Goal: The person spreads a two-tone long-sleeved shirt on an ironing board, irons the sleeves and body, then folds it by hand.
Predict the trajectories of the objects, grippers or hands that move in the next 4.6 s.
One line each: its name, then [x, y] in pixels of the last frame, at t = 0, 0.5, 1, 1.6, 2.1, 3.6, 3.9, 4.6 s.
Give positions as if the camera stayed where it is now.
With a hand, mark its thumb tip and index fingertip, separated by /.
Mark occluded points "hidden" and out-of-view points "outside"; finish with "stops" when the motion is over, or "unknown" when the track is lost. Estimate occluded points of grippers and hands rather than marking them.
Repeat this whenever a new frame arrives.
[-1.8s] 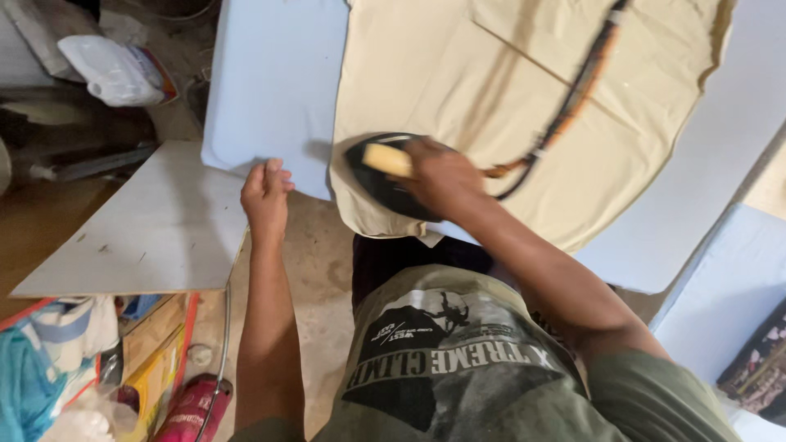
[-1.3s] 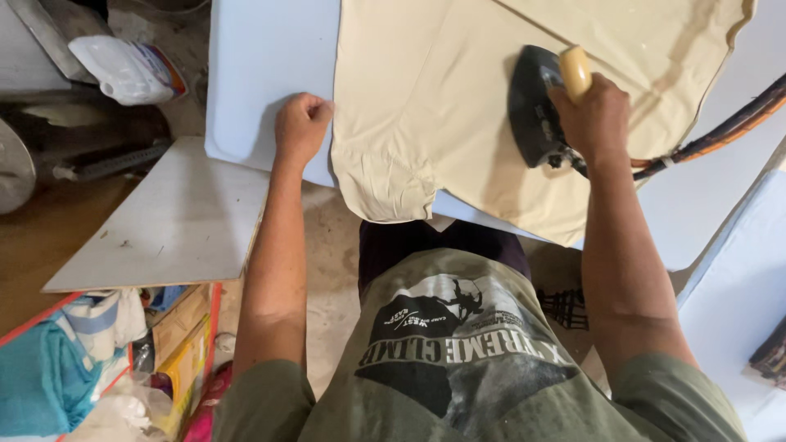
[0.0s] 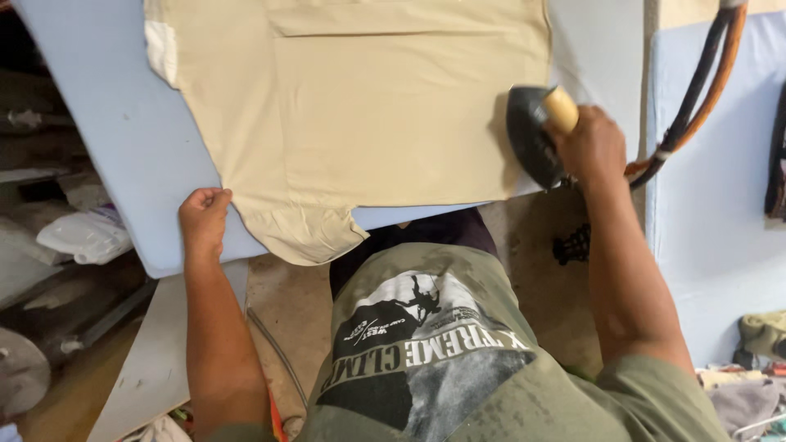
black steam iron with wooden handle: [543, 135] [491, 77] outside outside outside outside outside outside
beige and white long-sleeved shirt: [356, 98] [334, 47] [287, 20] [287, 20] [272, 2] outside outside outside
left hand: [228, 192]/[225, 194] [197, 159]/[183, 166] outside outside outside outside outside outside
right hand: [546, 127]/[573, 121] [494, 70]/[519, 55] outside outside outside outside outside outside

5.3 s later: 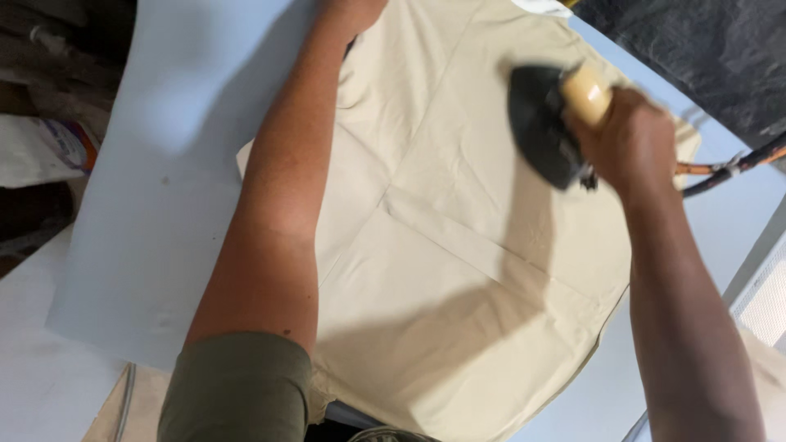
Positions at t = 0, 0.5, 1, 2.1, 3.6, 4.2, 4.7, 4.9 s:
black steam iron with wooden handle: [555, 123] [450, 149] [347, 125] [380, 62] [457, 37] [409, 34] [403, 22] [363, 58]
beige and white long-sleeved shirt: [435, 227] [417, 238] [399, 236] [399, 241] [428, 230] [423, 230] [445, 232] [419, 247]
right hand: [572, 118]/[601, 104] [454, 147]/[479, 128] [359, 114]/[375, 87] [387, 61]/[400, 44] [461, 14]/[494, 4] [413, 14]/outside outside [366, 41]/[382, 24]

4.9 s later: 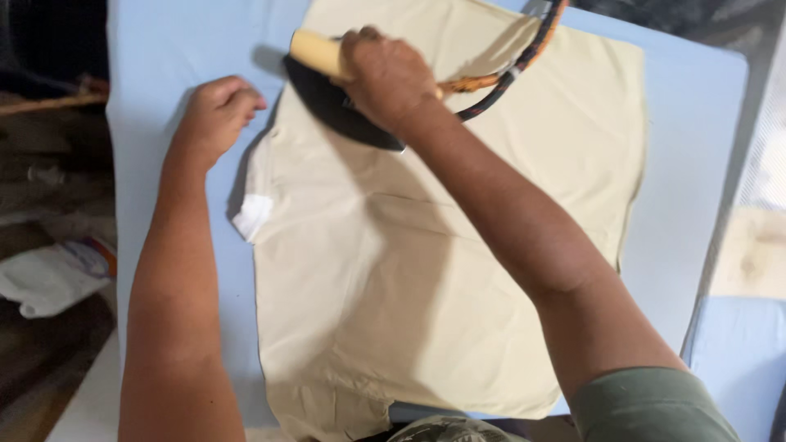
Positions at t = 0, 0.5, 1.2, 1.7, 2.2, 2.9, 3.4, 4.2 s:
black steam iron with wooden handle: [341, 93] [636, 179] [644, 428] outside outside outside outside outside
beige and white long-sleeved shirt: [442, 221] [442, 221] [438, 274] [479, 271] [459, 320] [420, 272] [445, 263] [496, 279]
left hand: [254, 99]/[258, 108] [239, 246]/[209, 225] [252, 423]/[238, 428] outside outside outside outside outside
right hand: [340, 76]/[350, 54] [654, 140]/[663, 141] [657, 403]/[689, 402] outside outside [551, 432]/[575, 426] outside/[482, 436] outside

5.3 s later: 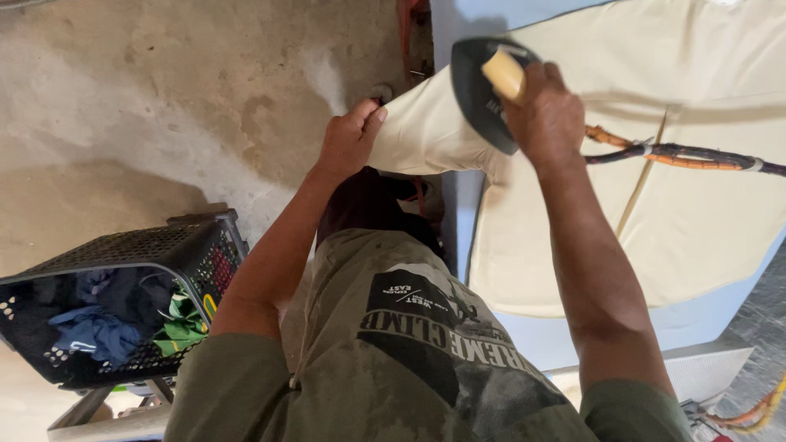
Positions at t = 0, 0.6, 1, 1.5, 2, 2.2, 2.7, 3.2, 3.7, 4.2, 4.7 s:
black steam iron with wooden handle: [496, 91] [475, 178] [611, 242] [633, 363] [634, 365] [637, 344] [669, 372] stops
beige and white long-sleeved shirt: [620, 153] [638, 145] [664, 139] [599, 79] [578, 77] [596, 83] [639, 114] [700, 116] [647, 100] [690, 106] [717, 101]
left hand: [383, 112]/[378, 115] [373, 112]/[362, 118] [383, 130]/[375, 117] [333, 149]/[333, 120] [281, 103]/[266, 81] [262, 98]/[254, 92] outside outside outside outside outside
right hand: [501, 93]/[529, 74] [477, 202]/[477, 180] [595, 231]/[620, 233] [623, 349]/[618, 362] [655, 365]/[634, 368] [651, 356]/[644, 356] [468, 264]/[476, 258] [626, 282]/[622, 281] [597, 269]/[596, 278] [587, 265]/[605, 273] outside

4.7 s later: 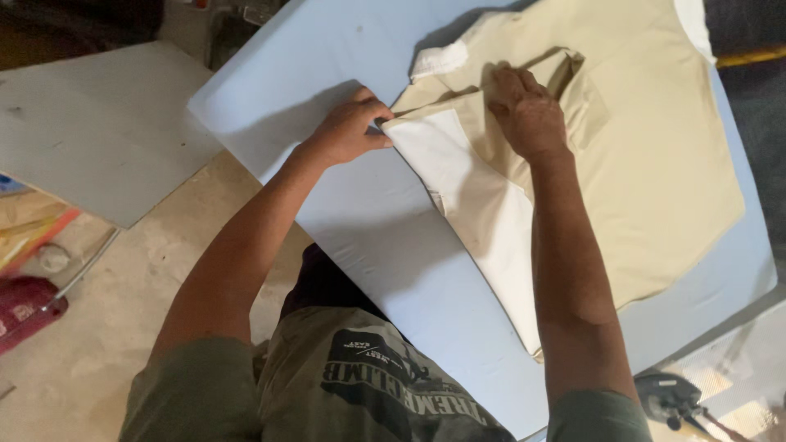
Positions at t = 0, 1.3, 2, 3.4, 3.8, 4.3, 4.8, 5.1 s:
beige and white long-sleeved shirt: [583, 172] [545, 169] [539, 189] [544, 205] [538, 202] stops
left hand: [388, 143]/[389, 120] [399, 105]/[384, 96] [396, 101]/[378, 100] [391, 104]/[376, 99] [389, 106]/[373, 102] [392, 105]/[375, 102] [389, 105]/[373, 98] [393, 108]/[376, 108]
right hand: [495, 102]/[501, 75] [513, 224]/[550, 206] [550, 350]/[551, 360] [564, 347]/[558, 345] [558, 348]/[555, 346] [542, 351]/[547, 361] [540, 355]/[542, 351] [540, 354]/[550, 355]

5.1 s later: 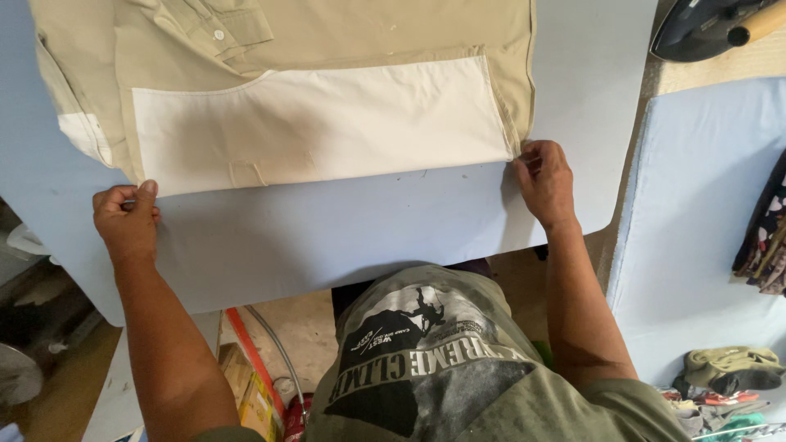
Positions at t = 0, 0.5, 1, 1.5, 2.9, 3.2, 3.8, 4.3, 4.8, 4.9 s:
beige and white long-sleeved shirt: [307, 74] [299, 73] [301, 59] [258, 93] [252, 93] [256, 102] [303, 113] [273, 110] [271, 120] [275, 119]
left hand: [153, 183]/[146, 198] [153, 180]/[145, 196] [183, 220]/[169, 219] [183, 223]/[181, 229] [170, 214]/[166, 231] [166, 218]/[160, 236] [157, 209]/[149, 220] [142, 202]/[131, 212] stops
right hand: [515, 159]/[528, 147] [506, 136]/[531, 117] [492, 141]/[522, 105] [296, 193]/[275, 151] outside outside unknown

